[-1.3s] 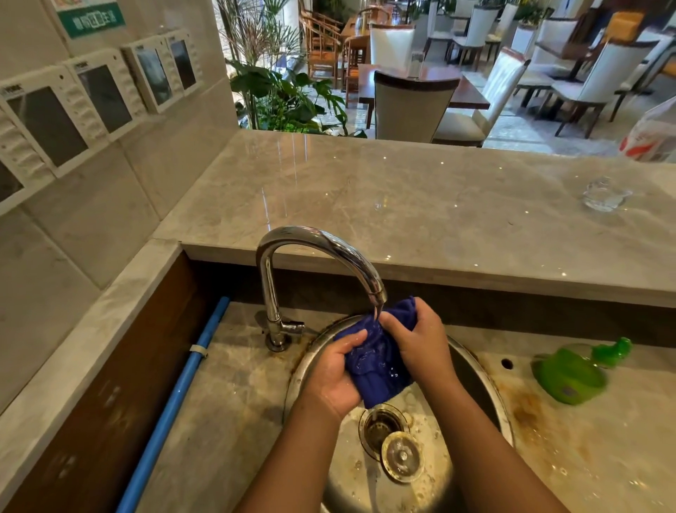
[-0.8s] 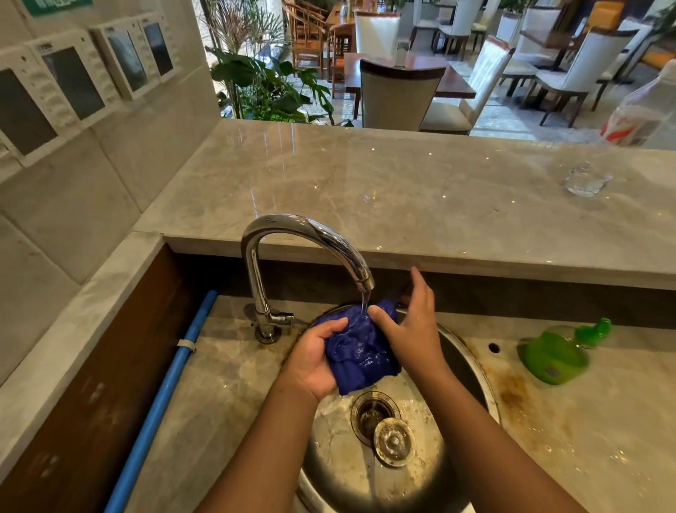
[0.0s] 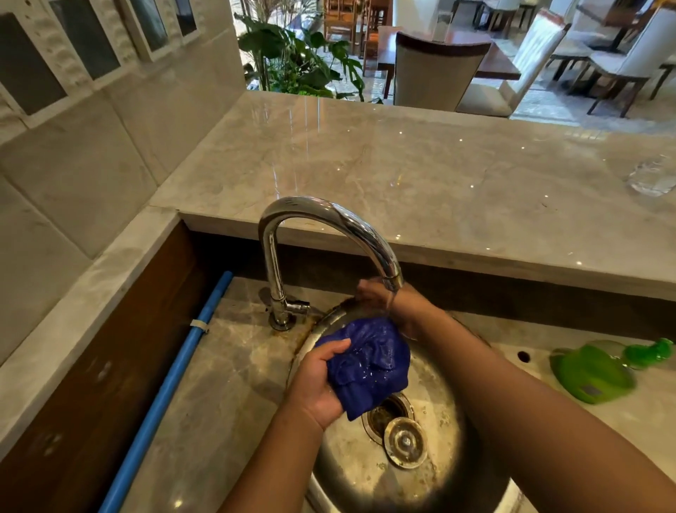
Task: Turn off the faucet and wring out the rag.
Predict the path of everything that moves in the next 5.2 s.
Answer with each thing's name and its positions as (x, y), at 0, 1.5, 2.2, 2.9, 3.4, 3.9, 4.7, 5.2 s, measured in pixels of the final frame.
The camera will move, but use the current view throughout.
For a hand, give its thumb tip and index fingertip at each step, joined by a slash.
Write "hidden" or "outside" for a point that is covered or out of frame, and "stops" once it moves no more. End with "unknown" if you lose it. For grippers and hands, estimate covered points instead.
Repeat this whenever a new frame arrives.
blue rag: (368, 365) (321, 406) (379, 401) (436, 374) (454, 387) (485, 382) (484, 324) (540, 293)
left hand: (359, 345)/(369, 334) (308, 389)/(325, 378) (367, 392)/(383, 370) (395, 367)/(402, 336) (415, 351)/(418, 368) (493, 358)/(536, 297) (530, 266)/(525, 251) (603, 199)/(633, 188)
right hand: (358, 287)/(357, 289) (300, 290)/(299, 297) (390, 372)/(380, 366) (479, 376)/(460, 348) (488, 382)/(493, 354) (474, 424)/(444, 349) (450, 316)/(440, 296) (565, 227)/(426, 238)

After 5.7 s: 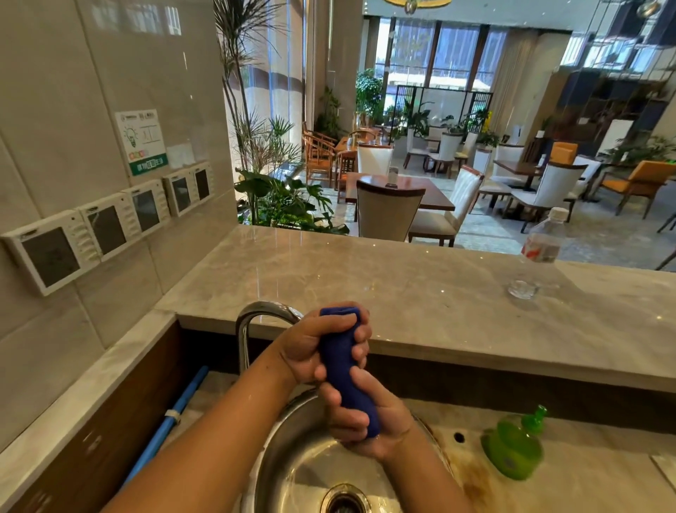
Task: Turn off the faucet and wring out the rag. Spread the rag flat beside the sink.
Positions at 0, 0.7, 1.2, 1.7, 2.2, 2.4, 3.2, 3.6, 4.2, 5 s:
blue rag: (343, 370) (350, 373) (346, 376) (348, 360) (343, 377) (339, 369) (327, 511) outside outside outside
left hand: (366, 323)/(371, 322) (374, 329)/(370, 341) (362, 337)/(357, 348) (372, 320)/(367, 333) (360, 338)/(358, 352) (360, 333)/(357, 345) (319, 505)/(330, 441) (313, 508)/(327, 486) outside/(289, 502) outside
right hand: (335, 367)/(305, 370) (333, 382)/(342, 411) (333, 380)/(337, 414) (339, 368)/(352, 402) (330, 387)/(344, 420) (330, 382)/(342, 419) (351, 496)/outside outside outside outside

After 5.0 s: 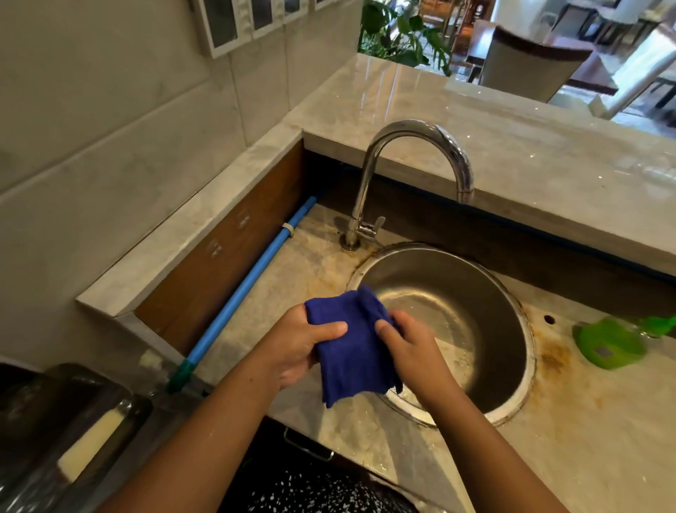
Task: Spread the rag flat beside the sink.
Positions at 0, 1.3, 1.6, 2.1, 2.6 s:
blue rag: (352, 345) (302, 358) (292, 378) (302, 367) (304, 365)
left hand: (345, 327)/(348, 309) (285, 340)/(281, 326) (280, 335)/(282, 336) (288, 329)/(289, 309) (296, 369)/(298, 324)
right hand: (378, 321)/(371, 328) (339, 353)/(330, 342) (334, 366)/(327, 365) (320, 371)/(331, 336) (299, 387)/(333, 343)

